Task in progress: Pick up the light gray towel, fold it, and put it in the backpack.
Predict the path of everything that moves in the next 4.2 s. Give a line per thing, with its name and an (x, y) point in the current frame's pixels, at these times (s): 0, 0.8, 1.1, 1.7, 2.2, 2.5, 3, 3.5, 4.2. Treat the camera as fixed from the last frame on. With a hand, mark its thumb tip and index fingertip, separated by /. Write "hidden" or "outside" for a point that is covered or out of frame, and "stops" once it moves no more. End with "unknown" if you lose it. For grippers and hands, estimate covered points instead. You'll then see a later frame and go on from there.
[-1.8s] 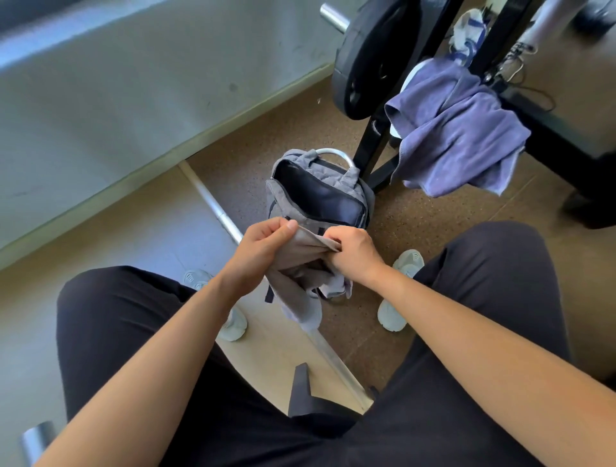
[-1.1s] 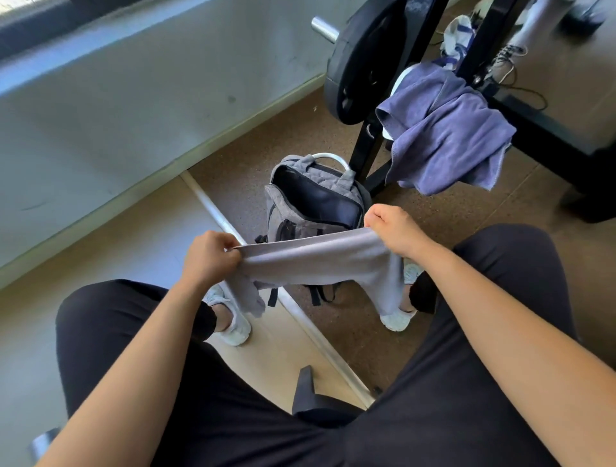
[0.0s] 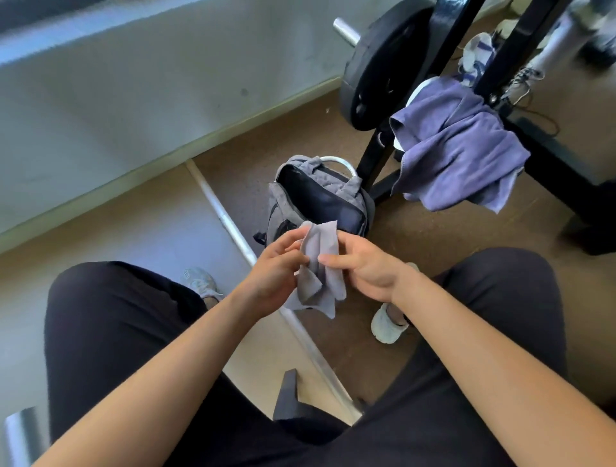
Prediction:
light gray towel: (320, 268) (312, 281) (304, 283) (309, 284) (312, 280) (321, 282) (347, 269) (359, 255) (325, 248)
left hand: (308, 265)/(318, 236) (308, 232)/(311, 235) (314, 248)/(312, 226) (309, 248)/(306, 226) (313, 246)/(316, 231) (312, 257)/(313, 234) (323, 276)/(329, 258) (314, 279)/(311, 276) (258, 231)/(255, 230)
right hand: (317, 258)/(309, 240) (321, 250)/(316, 226) (318, 257)/(316, 242) (321, 254)/(322, 249) (321, 246)/(327, 244) (323, 248)/(320, 246) (343, 232)/(338, 235) (385, 201)/(380, 202) (408, 215)/(403, 219)

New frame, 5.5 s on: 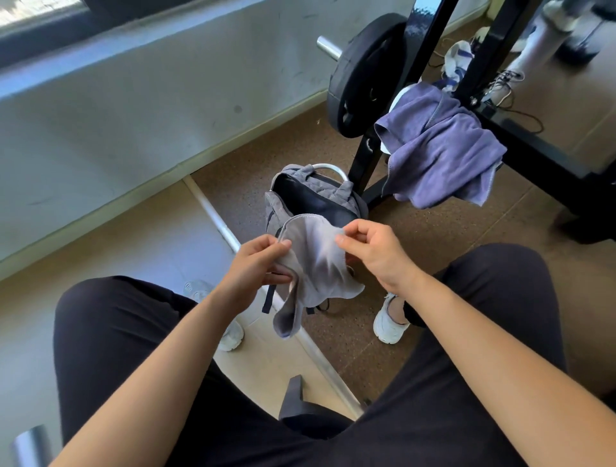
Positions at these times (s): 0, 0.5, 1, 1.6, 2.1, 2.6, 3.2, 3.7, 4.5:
light gray towel: (313, 262) (306, 277) (305, 265) (317, 272) (328, 255) (338, 257) (337, 253) (319, 248) (322, 265)
left hand: (289, 244)/(281, 254) (312, 249)/(302, 256) (306, 252)/(300, 249) (289, 268)/(293, 262) (293, 275)/(302, 273) (307, 285)/(291, 255) (296, 284)/(293, 286) (252, 241)/(252, 246) (287, 238)/(288, 238)
right hand: (338, 240)/(339, 240) (320, 261)/(304, 254) (310, 265)/(309, 212) (326, 245)/(322, 237) (351, 239)/(347, 231) (363, 232)/(362, 226) (368, 226)/(366, 222) (384, 211)/(392, 227) (356, 227)/(362, 245)

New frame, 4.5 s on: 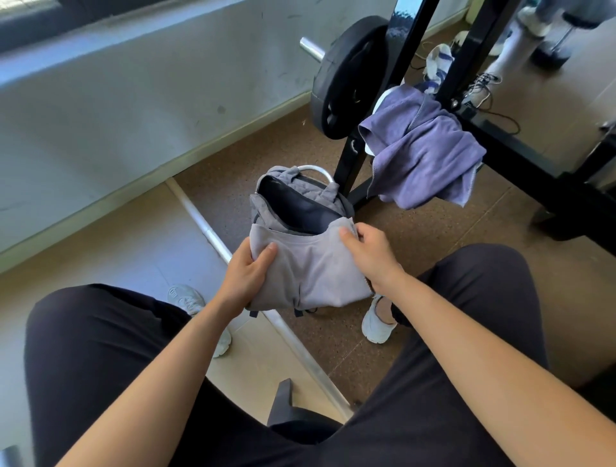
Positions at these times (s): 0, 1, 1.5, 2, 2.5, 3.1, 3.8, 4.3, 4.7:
light gray towel: (308, 268) (303, 250) (304, 245) (298, 242) (300, 264) (307, 263) (342, 216) (281, 216) (288, 228)
gray backpack: (301, 215) (301, 215) (301, 215) (301, 215) (301, 215) (301, 215) (301, 215) (261, 182) (259, 183)
left hand: (272, 242)/(274, 241) (269, 243)/(267, 249) (286, 241)/(291, 246) (275, 250)/(280, 222) (278, 244)/(266, 266) (298, 275)/(274, 260) (279, 239)/(288, 217) (268, 256)/(275, 255) (258, 237)/(274, 203)
right hand: (342, 229)/(348, 247) (318, 240)/(313, 228) (325, 241)/(320, 228) (326, 244)/(318, 218) (329, 255)/(325, 256) (312, 274)/(320, 246) (350, 224)/(357, 213) (291, 220)/(296, 210) (300, 234)/(303, 222)

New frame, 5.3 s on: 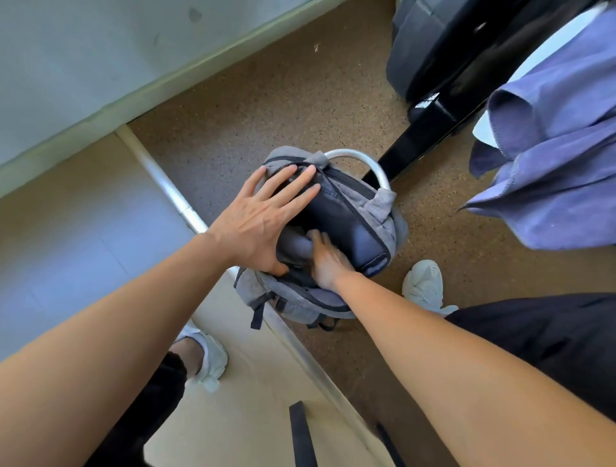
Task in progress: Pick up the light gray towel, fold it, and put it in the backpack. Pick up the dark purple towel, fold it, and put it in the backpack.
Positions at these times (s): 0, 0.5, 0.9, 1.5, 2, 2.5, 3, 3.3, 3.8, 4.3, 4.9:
light gray towel: (296, 246) (299, 252) (319, 255) (319, 255) (319, 255) (319, 255) (319, 255) (319, 255) (319, 255) (319, 255) hidden
dark purple towel: (563, 164) (563, 164) (563, 164) (563, 164) (586, 170) outside outside outside (573, 315) (526, 328) (375, 389)
gray backpack: (322, 239) (327, 234) (333, 237) (343, 249) stops
left hand: (287, 269)/(314, 184) (296, 258)/(318, 179) (329, 232)/(337, 209) (488, 218)/(484, 198) (584, 172)/(590, 184) outside outside outside (615, 174)/outside (570, 435)/(543, 330) (363, 457)/(366, 399)
right hand: (314, 265)/(310, 235) (309, 265)/(307, 245) (365, 269)/(352, 255) (594, 233)/(609, 229) outside outside outside outside outside outside (469, 451)/(459, 348)

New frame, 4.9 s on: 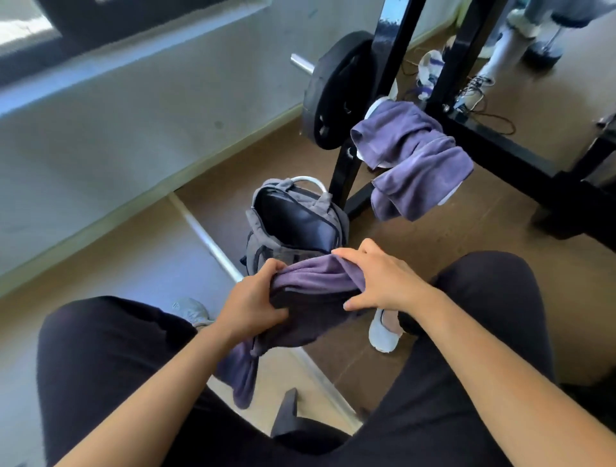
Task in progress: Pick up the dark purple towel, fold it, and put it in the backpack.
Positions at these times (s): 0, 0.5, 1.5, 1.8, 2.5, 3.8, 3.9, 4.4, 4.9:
dark purple towel: (308, 299) (286, 284) (293, 274) (308, 263) (294, 270) (300, 287) (299, 291) (291, 321) (320, 294)
left hand: (287, 309)/(286, 277) (273, 280)/(276, 286) (236, 276)/(250, 261) (211, 268)/(223, 259) (202, 253)/(194, 263) (304, 285)/(304, 257) (299, 283)/(299, 258) (285, 278)/(283, 257) (300, 280)/(295, 264)
right hand: (343, 304)/(335, 251) (311, 285)/(312, 263) (308, 249)/(312, 263) (354, 221)/(373, 241) (371, 231)/(372, 247) (312, 259)/(308, 239) (313, 264)/(305, 240) (301, 280)/(295, 278) (316, 262)/(306, 261)

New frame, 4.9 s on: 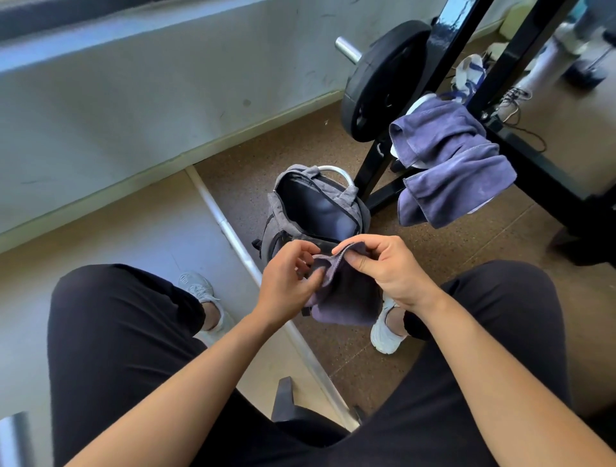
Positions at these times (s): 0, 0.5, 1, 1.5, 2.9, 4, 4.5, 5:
dark purple towel: (343, 287) (357, 273) (359, 286) (361, 265) (324, 260) (317, 271) (305, 275) (311, 263)
left hand: (323, 270)/(320, 254) (317, 270)/(330, 271) (347, 263)/(335, 274) (312, 282)/(297, 291) (242, 245)/(246, 234) (324, 280)/(313, 268) (290, 267)/(289, 263) (279, 243)/(287, 245)
right hand: (344, 254)/(336, 251) (371, 228)/(363, 227) (353, 245)/(346, 243) (399, 219)/(392, 215) (394, 231)/(402, 230) (326, 270)/(310, 263) (340, 267)/(331, 252) (352, 238)/(347, 240)

